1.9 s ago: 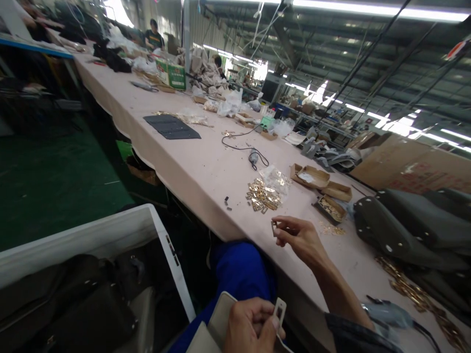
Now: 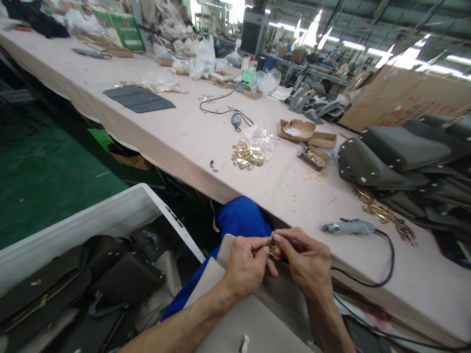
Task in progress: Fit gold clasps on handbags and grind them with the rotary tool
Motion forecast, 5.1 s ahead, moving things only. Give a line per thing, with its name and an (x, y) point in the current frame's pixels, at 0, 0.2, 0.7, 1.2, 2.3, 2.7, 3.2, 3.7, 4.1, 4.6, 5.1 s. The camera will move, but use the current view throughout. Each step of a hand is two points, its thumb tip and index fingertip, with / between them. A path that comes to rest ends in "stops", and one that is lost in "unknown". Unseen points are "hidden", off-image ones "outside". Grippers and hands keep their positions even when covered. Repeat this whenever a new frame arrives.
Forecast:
beige handbag: (254, 319) (255, 317) (261, 308) (262, 309) (259, 316) (259, 317) (260, 317) (260, 317) (262, 315) (267, 316) (269, 312)
right hand: (276, 237)/(275, 234) (278, 238)/(274, 232) (279, 246)/(269, 235) (281, 245)/(273, 235) (283, 243)/(275, 237) (284, 243)/(275, 237) (282, 248)/(275, 238) (283, 246)/(275, 237) (281, 243)/(271, 234) (284, 249)/(276, 239) (283, 244)/(276, 237)

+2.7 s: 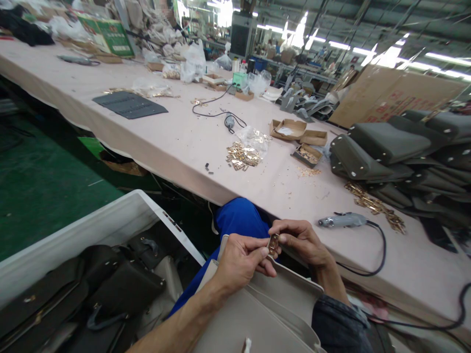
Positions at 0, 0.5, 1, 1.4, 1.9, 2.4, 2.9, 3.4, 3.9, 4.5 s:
beige handbag: (259, 312) (260, 311) (261, 312) (262, 309) (267, 310) (269, 306) (272, 311) (272, 309) (270, 314) (270, 314)

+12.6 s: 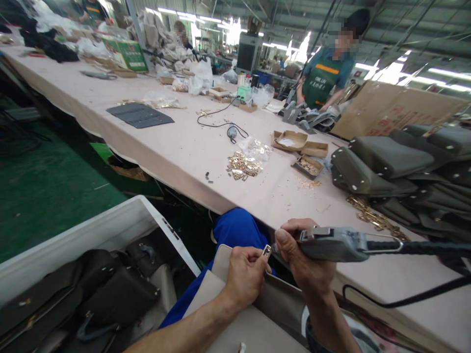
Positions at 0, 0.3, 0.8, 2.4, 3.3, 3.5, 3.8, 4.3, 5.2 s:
beige handbag: (254, 322) (253, 327) (251, 326) (279, 272) stops
gold clasp: (266, 252) (266, 259) (269, 251) (270, 244) stops
grey corded rotary tool: hidden (315, 250) (413, 264) (333, 208) (329, 207) stops
left hand: (271, 253)/(272, 271) (270, 258)/(271, 276) (272, 259)/(275, 256) (275, 246)/(273, 259) stops

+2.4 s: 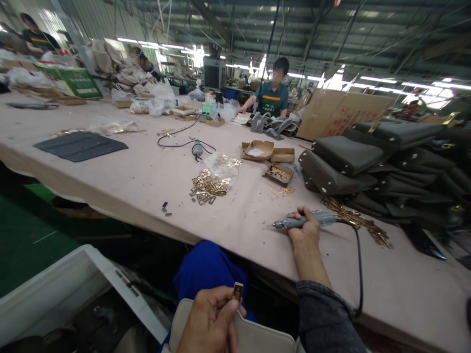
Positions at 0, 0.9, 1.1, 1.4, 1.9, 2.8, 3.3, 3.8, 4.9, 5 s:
beige handbag: (250, 338) (250, 337) (250, 338) (249, 338) (249, 340) (249, 343) (249, 344) (250, 347) outside outside
grey corded rotary tool: (307, 221) (303, 220) (303, 220) (303, 220) (302, 220) (303, 219) (304, 221) (306, 221) (298, 298) (298, 299)
left hand: (243, 296)/(245, 313) (243, 294)/(244, 313) (243, 293)/(245, 312) (243, 295)/(245, 312) (243, 294)/(245, 312) (242, 294)/(244, 310) (242, 293)/(243, 312) (242, 293)/(245, 308) (235, 309)/(242, 320) (234, 310)/(242, 319)
right hand: (304, 204)/(306, 211) (299, 203)/(301, 210) (301, 202)/(300, 209) (301, 202)/(300, 209) (297, 204)/(300, 209) (297, 206)/(300, 210) (300, 204)/(301, 211) (302, 205)/(304, 212) (273, 272)/(281, 273) (272, 274)/(279, 276)

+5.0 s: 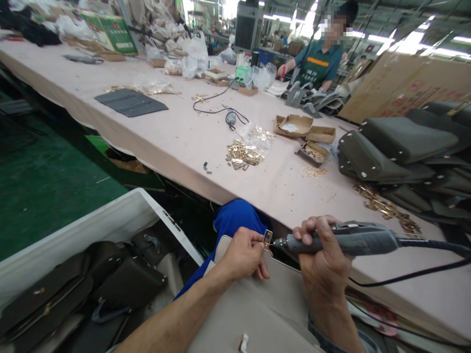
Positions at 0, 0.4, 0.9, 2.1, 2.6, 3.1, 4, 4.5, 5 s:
beige handbag: (256, 312) (255, 311) (255, 312) (255, 312) (251, 325) (257, 319) (313, 341) outside hidden
gold clasp: (267, 238) (267, 239) (267, 238) (266, 239) (267, 241) (268, 243) outside outside hidden
grey corded rotary tool: (342, 239) (344, 242) (344, 242) hidden (297, 233) (355, 217) (334, 218) stops
left hand: (269, 246)/(275, 254) (272, 250)/(275, 255) (272, 248)/(275, 255) (267, 252)/(279, 255) (271, 253)/(267, 272) (276, 249)/(275, 260) unknown

